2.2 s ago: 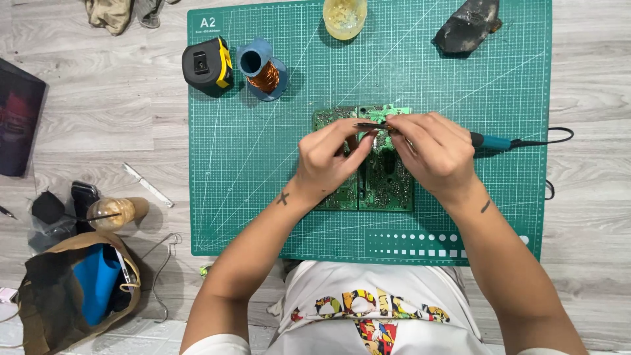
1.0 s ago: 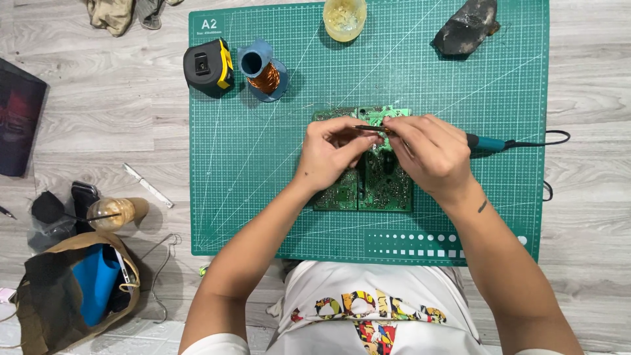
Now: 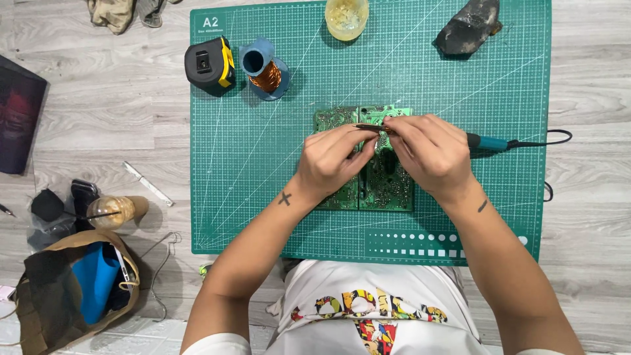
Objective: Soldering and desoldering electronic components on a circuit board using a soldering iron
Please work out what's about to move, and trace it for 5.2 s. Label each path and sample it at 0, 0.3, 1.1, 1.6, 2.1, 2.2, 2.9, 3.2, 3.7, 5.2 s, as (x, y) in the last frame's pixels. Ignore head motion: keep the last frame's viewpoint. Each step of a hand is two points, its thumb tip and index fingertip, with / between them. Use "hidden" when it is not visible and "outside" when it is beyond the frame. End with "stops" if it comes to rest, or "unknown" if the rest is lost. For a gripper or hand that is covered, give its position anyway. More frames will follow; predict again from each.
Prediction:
left hand: (375, 137)/(375, 133) (374, 134)/(374, 129) (373, 137)/(384, 132) (375, 137)/(375, 131) (373, 138)/(372, 134) (371, 137)/(370, 134) (375, 138)/(374, 136) (373, 142)/(377, 139) (362, 131)/(373, 129) (375, 139)/(374, 134)

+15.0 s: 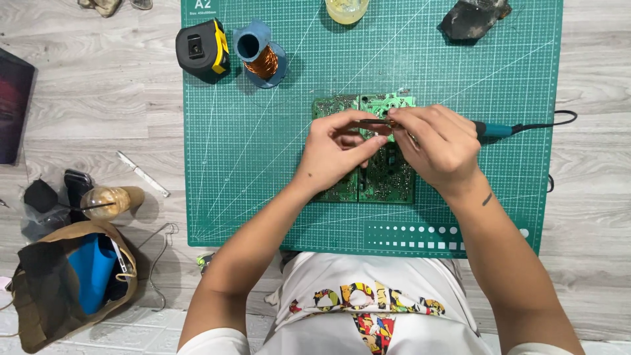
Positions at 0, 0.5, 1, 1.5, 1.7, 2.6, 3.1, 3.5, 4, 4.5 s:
teal soldering iron: (480, 129) (478, 132) (476, 132) (475, 132) (475, 132) (477, 133) (473, 134) (470, 136) (461, 143) (462, 142)
left hand: (381, 139)/(380, 123) (379, 131)/(377, 124) (377, 127)/(375, 125) (372, 122)/(376, 116) (373, 123)/(377, 117) (378, 134)/(386, 102) (376, 142)/(382, 135) (376, 140)/(381, 135) (379, 133)/(385, 131) (376, 135)/(384, 132)
right hand: (392, 114)/(389, 112) (391, 114)/(387, 108) (391, 114)/(385, 109) (391, 115)/(385, 110) (390, 116)/(386, 112) (393, 117)/(391, 111) (397, 130)/(398, 117) (396, 127)/(397, 113) (391, 124)/(393, 112) (396, 116)/(400, 104)

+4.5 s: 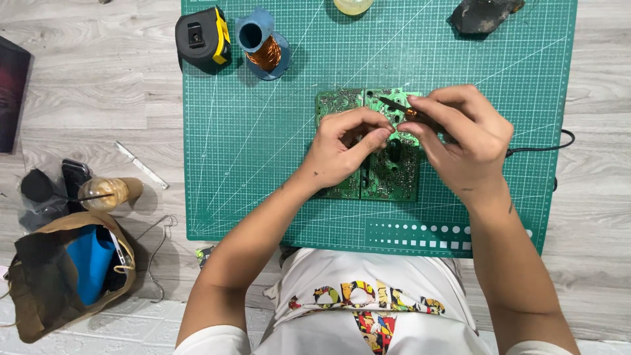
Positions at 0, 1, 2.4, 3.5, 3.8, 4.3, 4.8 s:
short piece of copper wire: (405, 117) (394, 124) (379, 130) (395, 125) stops
left hand: (384, 131)/(391, 128) (384, 134)/(390, 124) (379, 135)/(352, 115) (383, 135)/(388, 127) stops
right hand: (406, 113)/(410, 100) (397, 118)/(395, 111) (384, 129)/(380, 122) (396, 131)/(396, 108) (394, 130)/(394, 108) (395, 132)/(396, 109) (404, 127)/(394, 107)

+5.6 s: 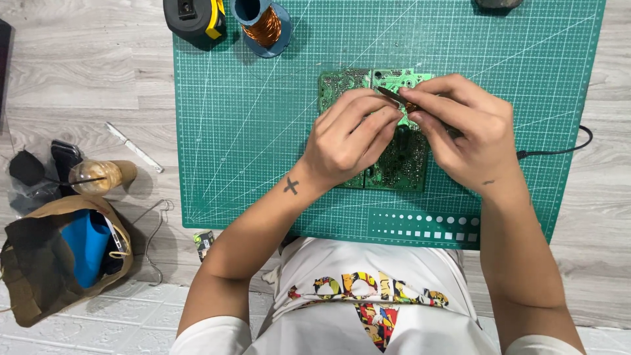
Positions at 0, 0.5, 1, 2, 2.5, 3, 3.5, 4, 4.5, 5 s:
teal soldering iron: (483, 141) (481, 140) (482, 140) (495, 149) (497, 150) (497, 150) (502, 147) stops
left hand: (395, 116)/(394, 110) (394, 113)/(394, 112) (391, 114)/(391, 106) (386, 105)/(386, 105) (389, 116)/(392, 111) (395, 134)/(371, 134) (397, 120)/(393, 106) (387, 96)/(394, 109) (396, 104)/(386, 110) (392, 106)/(396, 107)
right hand: (415, 111)/(404, 90) (413, 110)/(403, 89) (415, 108)/(402, 87) (413, 106)/(400, 88) (415, 107)/(401, 89) (408, 109)/(398, 95) (418, 104)/(404, 86) (423, 103)/(409, 83) (425, 102)/(413, 84) (420, 110)/(406, 92)

